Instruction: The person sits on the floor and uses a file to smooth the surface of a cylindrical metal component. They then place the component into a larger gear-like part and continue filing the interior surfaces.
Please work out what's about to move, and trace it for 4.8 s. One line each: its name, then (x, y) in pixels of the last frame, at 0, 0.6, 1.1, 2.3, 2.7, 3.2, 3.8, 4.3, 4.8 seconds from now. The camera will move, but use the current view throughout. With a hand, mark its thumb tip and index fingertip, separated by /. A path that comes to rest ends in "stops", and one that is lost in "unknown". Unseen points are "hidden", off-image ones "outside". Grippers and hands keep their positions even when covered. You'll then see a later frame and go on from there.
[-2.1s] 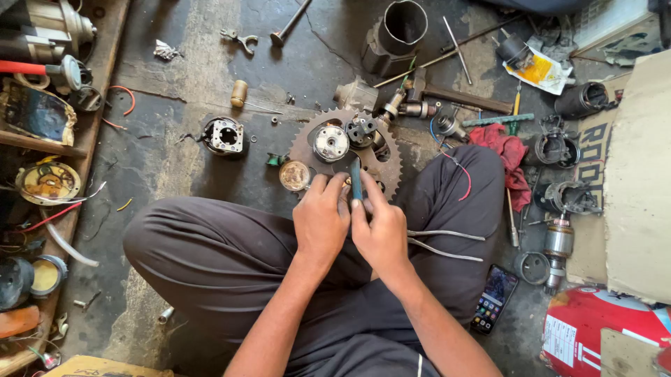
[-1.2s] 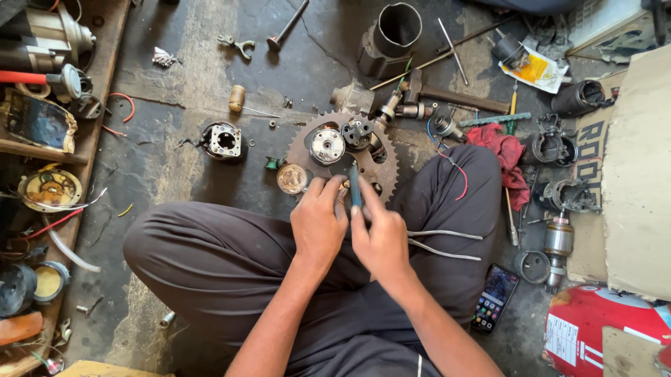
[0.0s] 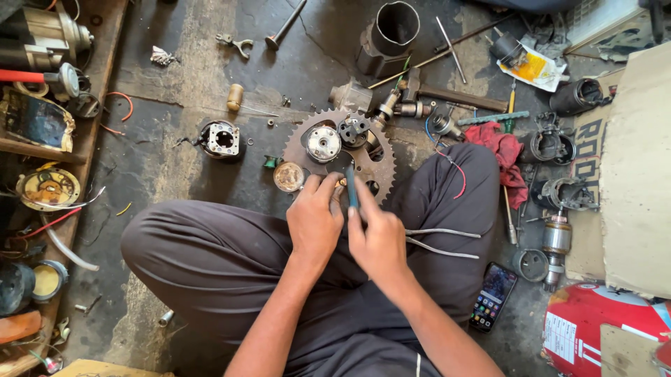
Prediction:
flat blue-green file: (352, 190) (353, 184) (353, 178) (354, 176) (352, 180) (353, 193) (354, 182) (354, 174) (356, 175)
right hand: (352, 210)/(358, 175) (353, 206)/(359, 171) (352, 201)/(360, 166) (353, 198)/(360, 164) (353, 202)/(362, 168) (354, 213)/(359, 176) (353, 202)/(359, 169) (352, 194)/(359, 160) (355, 195)/(362, 160)

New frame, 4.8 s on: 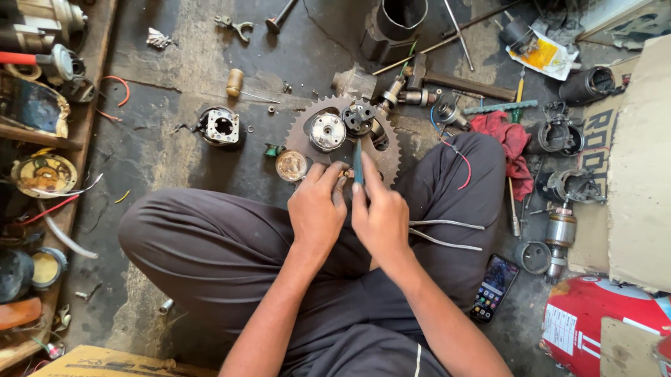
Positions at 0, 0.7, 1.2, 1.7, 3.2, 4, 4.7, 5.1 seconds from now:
flat blue-green file: (359, 164) (356, 167) (373, 184) (360, 179) (354, 167) (354, 163) (357, 172) (364, 175)
left hand: (341, 180)/(342, 163) (344, 177)/(340, 164) (341, 194)/(347, 162) (344, 179)/(337, 163) (340, 181)/(341, 165) stops
right hand: (357, 185)/(365, 149) (356, 187)/(363, 151) (373, 200)/(380, 170) (362, 199)/(369, 169) (355, 187)/(361, 155) (355, 185)/(361, 151) (360, 193)/(365, 160) (363, 196)/(373, 163)

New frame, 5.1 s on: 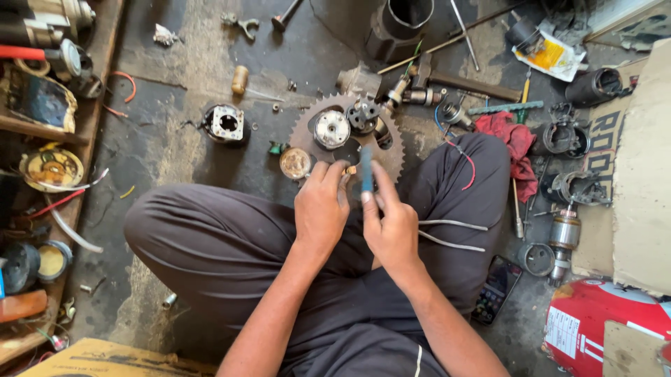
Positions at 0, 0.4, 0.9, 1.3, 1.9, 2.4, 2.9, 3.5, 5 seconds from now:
flat blue-green file: (367, 174) (440, 180) (433, 177) (449, 189) (392, 121) (483, 118) (483, 136) (474, 171) (424, 276)
small copper contact piece: (350, 170) (392, 254) (297, 118) (297, 120) stops
round black solenoid cap: (363, 115) (363, 115) (363, 115) (363, 115) (360, 115) (402, 118) (419, 134) (435, 166) (366, 130)
metal cylinder with silver-white top: (331, 129) (331, 129) (331, 129) (331, 129) (331, 129) (331, 129) (352, 139) (350, 137) (319, 132)
left hand: (342, 183)/(343, 165) (382, 255)/(384, 234) (316, 137)/(311, 116) (292, 126)/(292, 122) (312, 82)/(314, 69) (176, 24)/(196, 21) (360, 161)/(361, 114) (351, 164)/(354, 102) (319, 158)/(325, 112)
right hand: (366, 195)/(377, 162) (439, 192)/(450, 169) (439, 195)/(444, 177) (441, 207)/(446, 197) (368, 143)/(388, 102) (418, 146)/(455, 125) (440, 143)/(464, 141) (448, 162)/(463, 162) (423, 283)/(430, 275)

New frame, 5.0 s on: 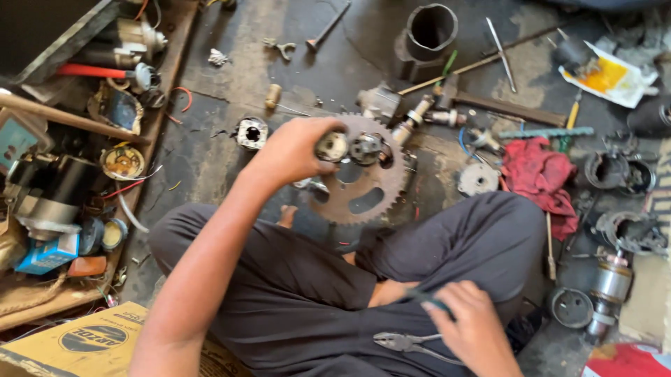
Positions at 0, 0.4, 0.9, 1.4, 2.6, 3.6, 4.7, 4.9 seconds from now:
flat blue-green file: (432, 302) (475, 286) (412, 147) (472, 162) (448, 262) (497, 245) (518, 210) (487, 202)
round black solenoid cap: (366, 149) (366, 149) (366, 150) (418, 160) (360, 215) (372, 222) (380, 197) (377, 195)
left hand: (333, 171)/(342, 128) (305, 110)/(308, 77) (279, 79)/(281, 67) (311, 91)/(311, 77) (392, 250)/(403, 204) (407, 258)/(417, 208) (386, 234)/(385, 185) (389, 230)/(386, 180)
right hand: (429, 309)/(439, 302) (469, 290)/(484, 293) (397, 176)/(419, 138) (483, 169)/(451, 151) (440, 260)/(449, 246) (485, 258)/(499, 253) (515, 224)/(519, 226) (486, 217)/(496, 207)

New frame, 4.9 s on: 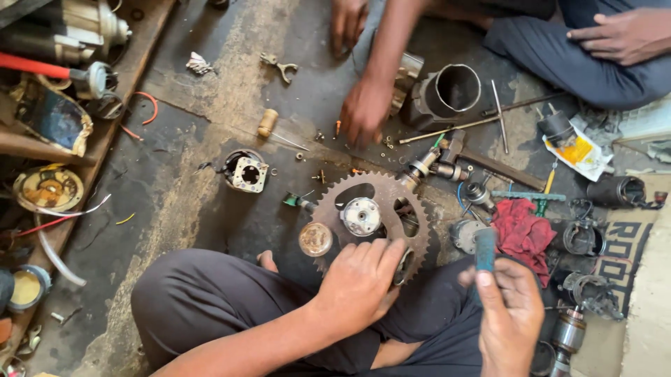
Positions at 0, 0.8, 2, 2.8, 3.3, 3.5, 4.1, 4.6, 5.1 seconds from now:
round black solenoid cap: (403, 266) (478, 231) hidden (436, 217) stops
copper terminal bolt: (338, 128) (338, 128) (338, 128) (387, 145) (431, 161) (452, 168) (456, 307) (446, 330) (448, 333)
copper terminal bolt: (356, 172) (356, 172) (356, 172) (392, 178) (426, 184) (443, 187) hidden hidden hidden
left hand: (395, 290)/(399, 239) (388, 260)/(376, 227) (288, 98)/(299, 102) (282, 89)/(289, 93) (296, 106)/(298, 109) (308, 128)/(307, 125) (430, 351)/(439, 288) (424, 340)/(441, 322) (432, 344)/(448, 331)
right hand: (484, 278)/(492, 267) (483, 227)/(483, 224) (396, 155)/(397, 145) (398, 100)/(378, 100) (436, 88)/(413, 97) (480, 149)/(444, 144) (465, 290)/(450, 274) (456, 290)/(443, 281) (449, 300)/(432, 287)

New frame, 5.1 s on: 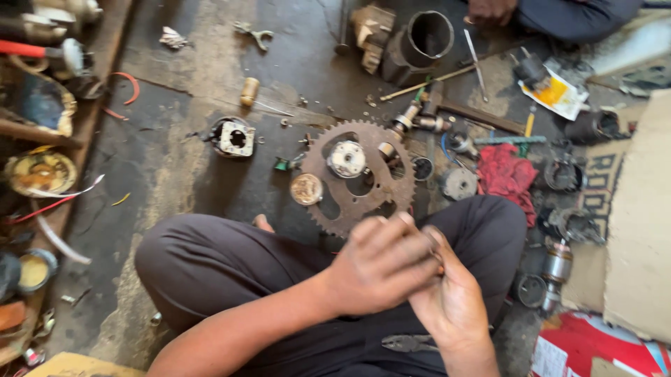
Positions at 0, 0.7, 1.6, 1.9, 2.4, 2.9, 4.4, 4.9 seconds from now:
copper terminal bolt: (440, 268) (441, 276) (381, 194) (382, 189) stops
copper terminal bolt: hidden hidden hidden hidden (410, 204) (414, 173) hidden hidden
left hand: (426, 277)/(439, 260) (421, 272)/(411, 263) (209, 89)/(212, 89) (240, 71)/(244, 76) (200, 59)/(206, 61) (345, 172)/(335, 122) (309, 144)/(284, 119) (295, 141)/(275, 119)
right hand: (441, 243)/(424, 232) (417, 275)/(422, 253) (379, 197)/(383, 187) (387, 190)/(391, 179) (395, 196)/(397, 179) (414, 178)/(404, 160) (396, 190)/(401, 182) (457, 196)/(461, 187)

